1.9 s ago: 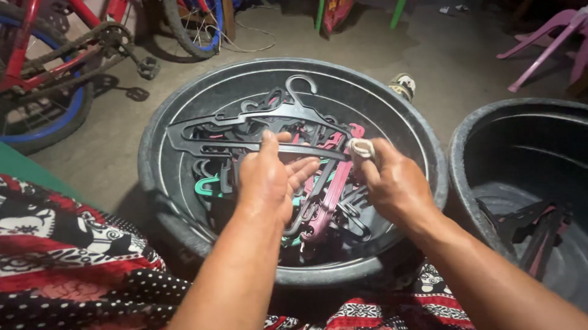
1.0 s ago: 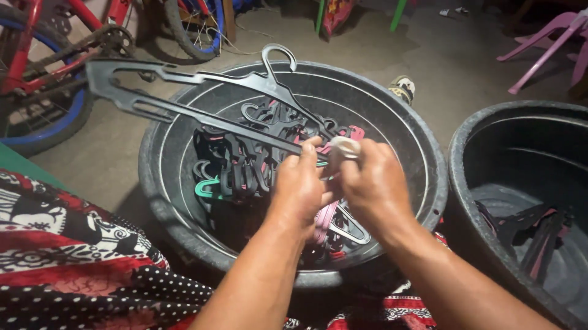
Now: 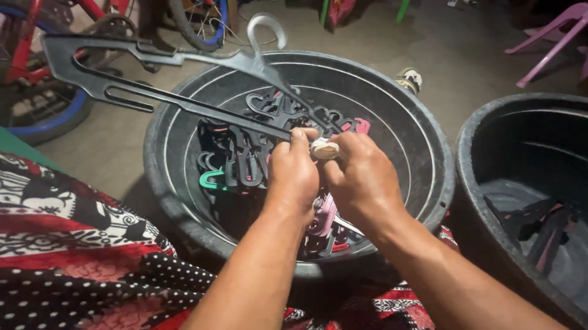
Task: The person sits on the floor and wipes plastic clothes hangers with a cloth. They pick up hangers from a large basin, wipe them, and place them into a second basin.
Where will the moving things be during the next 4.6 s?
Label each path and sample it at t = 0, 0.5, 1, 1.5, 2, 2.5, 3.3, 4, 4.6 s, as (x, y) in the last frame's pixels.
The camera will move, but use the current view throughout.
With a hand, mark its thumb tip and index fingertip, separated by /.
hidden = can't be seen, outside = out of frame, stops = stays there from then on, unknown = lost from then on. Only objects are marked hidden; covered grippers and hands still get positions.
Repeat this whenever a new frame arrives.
dark grey plastic hanger: (221, 92) (225, 94) (245, 101) (320, 97) (352, 120) (349, 117) (315, 125) (322, 120) (324, 126)
white wiping cloth: (324, 149) (343, 151) (371, 143) (349, 128) (374, 126) (383, 122) (346, 148) (369, 126) (379, 128)
left hand: (297, 128)/(319, 134) (289, 125)/(312, 133) (290, 128)/(313, 137) (323, 135)/(325, 115) (328, 145)/(349, 143) (323, 138)/(344, 139) (314, 140)/(328, 140) (285, 124)/(319, 126) (304, 127)/(327, 128)
right hand: (332, 158)/(333, 144) (344, 156)/(349, 140) (363, 145)/(359, 145) (352, 141)/(354, 128) (375, 134)/(374, 121) (381, 141)/(373, 130) (338, 155)/(331, 153) (362, 133)/(368, 131) (366, 137)/(366, 134)

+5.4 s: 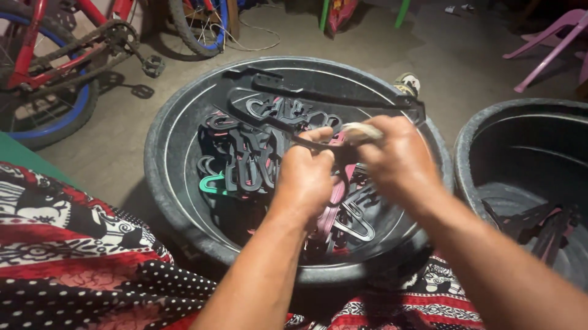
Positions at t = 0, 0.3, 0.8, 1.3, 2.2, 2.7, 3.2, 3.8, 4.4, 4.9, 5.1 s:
dark grey plastic hanger: (329, 119) (324, 122) (313, 122) (298, 116) (304, 129) (302, 129) (296, 128) (341, 89) (273, 102) (269, 106) (275, 99)
white wiping cloth: (362, 133) (341, 146) (342, 153) (326, 182) (354, 160) (352, 145) (345, 152) (384, 133) (367, 162) (364, 169) (337, 156)
left hand: (328, 153)/(331, 132) (335, 145)/(341, 136) (299, 129)/(319, 119) (269, 127)/(295, 116) (281, 133)/(309, 133) (287, 130)/(317, 138) (293, 125)/(321, 141) (306, 132)/(327, 129) (294, 130)/(317, 134) (287, 137)/(312, 141) (295, 127)/(320, 134)
right hand: (362, 144)/(356, 134) (349, 152)/(347, 135) (342, 159)/(344, 142) (328, 191)/(324, 170) (355, 173)/(349, 165) (355, 157)/(357, 137) (353, 158)/(352, 139) (376, 139)/(367, 142) (365, 171)/(367, 169) (360, 177)/(364, 163) (343, 169)/(343, 150)

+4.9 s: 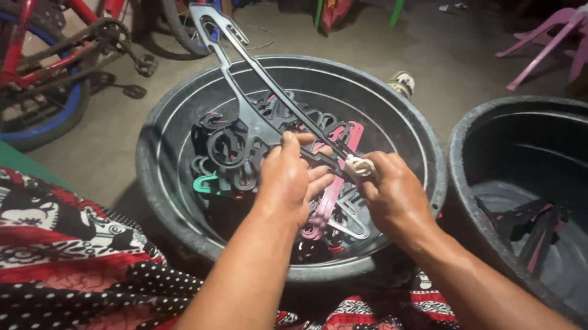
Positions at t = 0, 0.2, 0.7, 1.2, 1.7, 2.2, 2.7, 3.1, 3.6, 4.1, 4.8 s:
dark grey plastic hanger: (265, 105) (270, 98) (262, 95) (243, 67) (241, 79) (237, 80) (258, 83) (256, 82) (283, 100) (276, 98) (320, 108)
white wiping cloth: (360, 168) (333, 155) (360, 164) (334, 162) (320, 159) (320, 174) (354, 157) (367, 169) (355, 162) (325, 174) (334, 154)
left hand: (283, 136)/(308, 140) (291, 126)/(315, 133) (276, 122)/(304, 128) (281, 125)/(302, 131) (281, 127)/(307, 129) (275, 124)/(299, 127) (290, 133)/(313, 142) (284, 131)/(306, 137) (301, 137)/(270, 129) (281, 122)/(331, 135) (313, 149)/(346, 155)
right hand: (356, 176)/(360, 161) (339, 168)/(338, 149) (355, 168)/(357, 159) (339, 173)/(341, 158) (328, 179)/(329, 157) (327, 186)/(326, 166) (352, 163)/(355, 158) (364, 180)/(358, 170) (335, 170)/(335, 165) (328, 195)/(317, 169) (328, 163)/(337, 146)

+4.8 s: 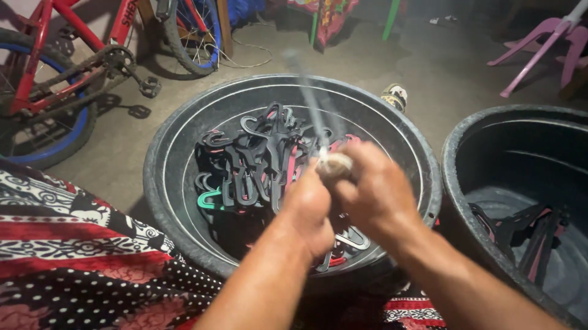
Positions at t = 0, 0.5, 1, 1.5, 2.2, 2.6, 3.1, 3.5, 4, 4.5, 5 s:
dark grey plastic hanger: (320, 124) (332, 124) (343, 118) (360, 118) (368, 139) (373, 144) (388, 138) (343, 150) (329, 147) (327, 153) (307, 153)
white wiping cloth: (334, 165) (328, 164) (356, 148) (370, 143) (350, 160) (373, 150) (369, 137) (353, 151) (357, 160) (370, 161) (361, 156)
left hand: (314, 161)/(345, 166) (303, 159)/(335, 162) (313, 157)/(337, 156) (325, 153)/(343, 156) (309, 148)/(330, 153) (312, 141)/(327, 149) (335, 155)/(346, 149) (280, 145)/(306, 141) (271, 143)/(296, 139) (263, 143)/(291, 138) (304, 156)/(330, 153)
right hand: (329, 173)/(336, 157) (328, 176)/(325, 158) (355, 162)/(353, 156) (364, 153)/(364, 145) (350, 169)/(346, 161) (372, 159)/(365, 153) (367, 149)/(372, 144) (349, 162)/(354, 146) (361, 173)/(358, 156) (374, 171)/(369, 160) (364, 164)/(359, 148)

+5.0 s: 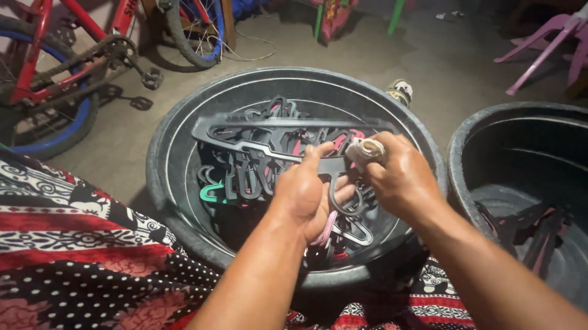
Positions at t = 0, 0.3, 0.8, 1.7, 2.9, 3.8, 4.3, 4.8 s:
dark grey plastic hanger: (311, 147) (297, 144) (312, 132) (322, 125) (300, 129) (338, 103) (274, 118) (277, 121)
white wiping cloth: (366, 151) (323, 197) (392, 140) (327, 140) (370, 163) (376, 152) (350, 182) (368, 182)
left hand: (308, 150)/(334, 147) (293, 147)/(321, 146) (332, 171)/(336, 145) (337, 158)/(347, 148) (321, 159)/(329, 151) (304, 130)/(325, 134) (285, 145)/(304, 146) (283, 142)/(303, 146)
right hand: (369, 159)/(364, 143) (331, 208)/(323, 197) (385, 145)/(383, 142) (331, 151)/(329, 137) (377, 175)/(372, 157) (375, 159)/(364, 162) (347, 191)/(354, 181) (375, 193)/(366, 187)

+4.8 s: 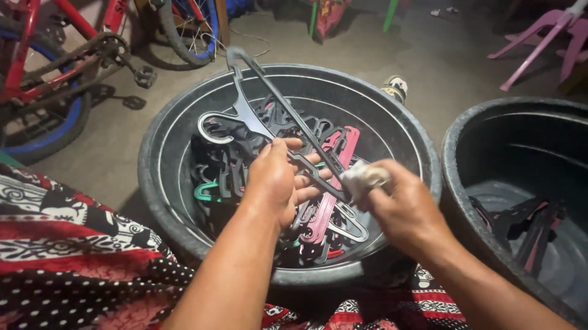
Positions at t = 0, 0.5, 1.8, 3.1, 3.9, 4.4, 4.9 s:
dark grey plastic hanger: (271, 119) (308, 104) (335, 133) (279, 120) (276, 136) (329, 130) (459, 136)
white wiping cloth: (364, 180) (339, 172) (348, 147) (319, 186) (329, 223) (357, 232) (357, 232)
left hand: (278, 140)/(297, 144) (315, 161)/(318, 145) (328, 157)/(341, 162) (262, 137)/(288, 131) (264, 140)/(273, 134) (318, 138)/(325, 131) (427, 134)/(443, 144)
right hand: (371, 190)/(362, 184) (346, 177)/(349, 159) (350, 158)/(340, 141) (329, 194)/(317, 173) (327, 202)/(341, 190) (352, 161)/(339, 161) (473, 164)/(452, 163)

